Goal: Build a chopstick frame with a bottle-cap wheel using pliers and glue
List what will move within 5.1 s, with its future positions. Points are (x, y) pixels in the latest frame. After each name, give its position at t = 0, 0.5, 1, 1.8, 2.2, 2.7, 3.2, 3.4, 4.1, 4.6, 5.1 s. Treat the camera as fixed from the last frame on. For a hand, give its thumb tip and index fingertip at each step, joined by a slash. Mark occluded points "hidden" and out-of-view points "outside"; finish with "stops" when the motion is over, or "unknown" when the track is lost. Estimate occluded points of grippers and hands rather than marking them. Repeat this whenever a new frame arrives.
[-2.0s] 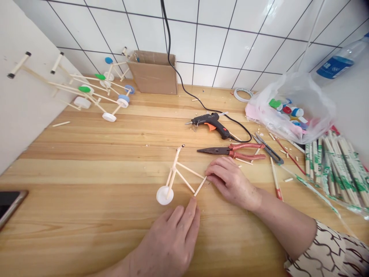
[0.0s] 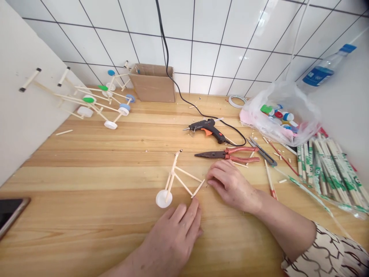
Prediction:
red-handled long-nose pliers: (226, 155) (226, 155) (227, 155) (241, 168) (244, 199) (240, 198) stops
right hand: (210, 179)/(209, 183) (236, 179)/(235, 186) (245, 163)/(234, 155) (252, 176)/(247, 170) (260, 206)/(252, 197) (254, 204)/(245, 195) (251, 203)/(244, 194) stops

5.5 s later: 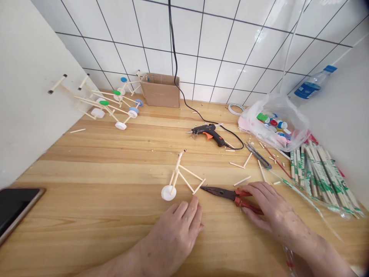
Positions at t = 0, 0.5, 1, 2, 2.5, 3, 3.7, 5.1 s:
left hand: (201, 224)/(201, 209) (203, 221)/(204, 204) (203, 218)/(203, 201) (203, 218)/(203, 203) (201, 219)/(201, 206) (200, 223)/(200, 212) (200, 227)/(200, 212) (198, 222)/(197, 214)
right hand: (247, 202)/(240, 192) (247, 201)/(239, 191) (246, 201)/(240, 192) (248, 201)/(241, 192) (247, 200)/(241, 191) (246, 204)/(242, 191) (245, 209)/(240, 193) (216, 137)/(219, 135)

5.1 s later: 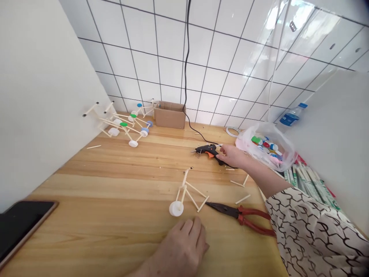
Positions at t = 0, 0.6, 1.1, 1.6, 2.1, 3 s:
black hot glue gun: (211, 151) (211, 150) (225, 144) (257, 150) (258, 174) (253, 181)
right hand: (216, 156)/(219, 154) (216, 156)/(217, 155) (232, 153)/(229, 149) (254, 161)/(254, 156) (251, 183)/(253, 175) (245, 195)/(241, 189)

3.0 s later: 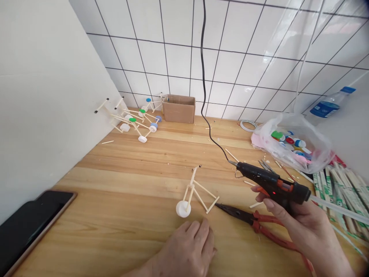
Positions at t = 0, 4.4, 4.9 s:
black hot glue gun: (276, 187) (220, 150) (220, 150)
right hand: (264, 201)/(258, 193) (266, 182)/(258, 176) (269, 183)/(263, 184)

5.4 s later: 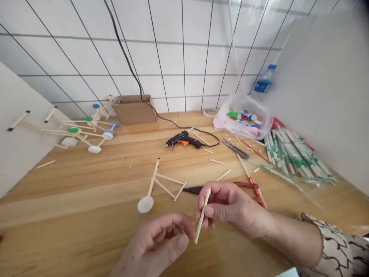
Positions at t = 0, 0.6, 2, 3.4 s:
longer cut chopstick piece: (202, 216) (195, 223) (194, 217) (194, 212)
left hand: (189, 236)/(194, 237) (190, 237)/(188, 251) (184, 229)/(186, 243) (182, 226)/(180, 243)
right hand: (203, 215)/(203, 214) (196, 220)/(196, 217) (203, 206)/(206, 211) (202, 205)/(199, 209)

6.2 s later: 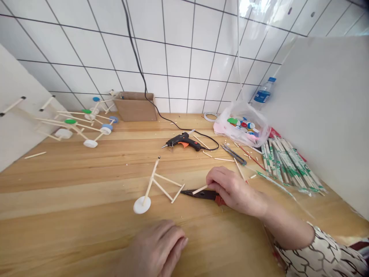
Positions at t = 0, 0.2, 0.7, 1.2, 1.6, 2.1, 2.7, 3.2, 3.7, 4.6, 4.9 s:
longer cut chopstick piece: (224, 160) (224, 160) (224, 160) (224, 160) (224, 160) (224, 160) (219, 156) (181, 216) (182, 208) (179, 193) (179, 193)
shorter cut chopstick piece: (201, 189) (191, 194) (175, 197) (171, 198) (175, 188) (219, 165) (222, 167) stops
left hand: (180, 237)/(184, 248) (180, 237)/(183, 250) (178, 242)/(180, 255) (178, 241)/(179, 255) (178, 242)/(181, 256) (174, 237)/(179, 248) (173, 235)/(179, 248) (177, 225)/(172, 236) (169, 220)/(166, 236) (173, 226)/(174, 240) (173, 228)/(175, 241)
right hand: (213, 181)/(212, 191) (205, 186)/(201, 194) (189, 184)/(186, 193) (187, 185)/(183, 194) (192, 177)/(191, 186) (231, 162)/(226, 165) (226, 157)/(224, 160) (193, 204)/(194, 217) (193, 197)/(193, 203) (193, 180)/(191, 187) (193, 179)/(189, 187)

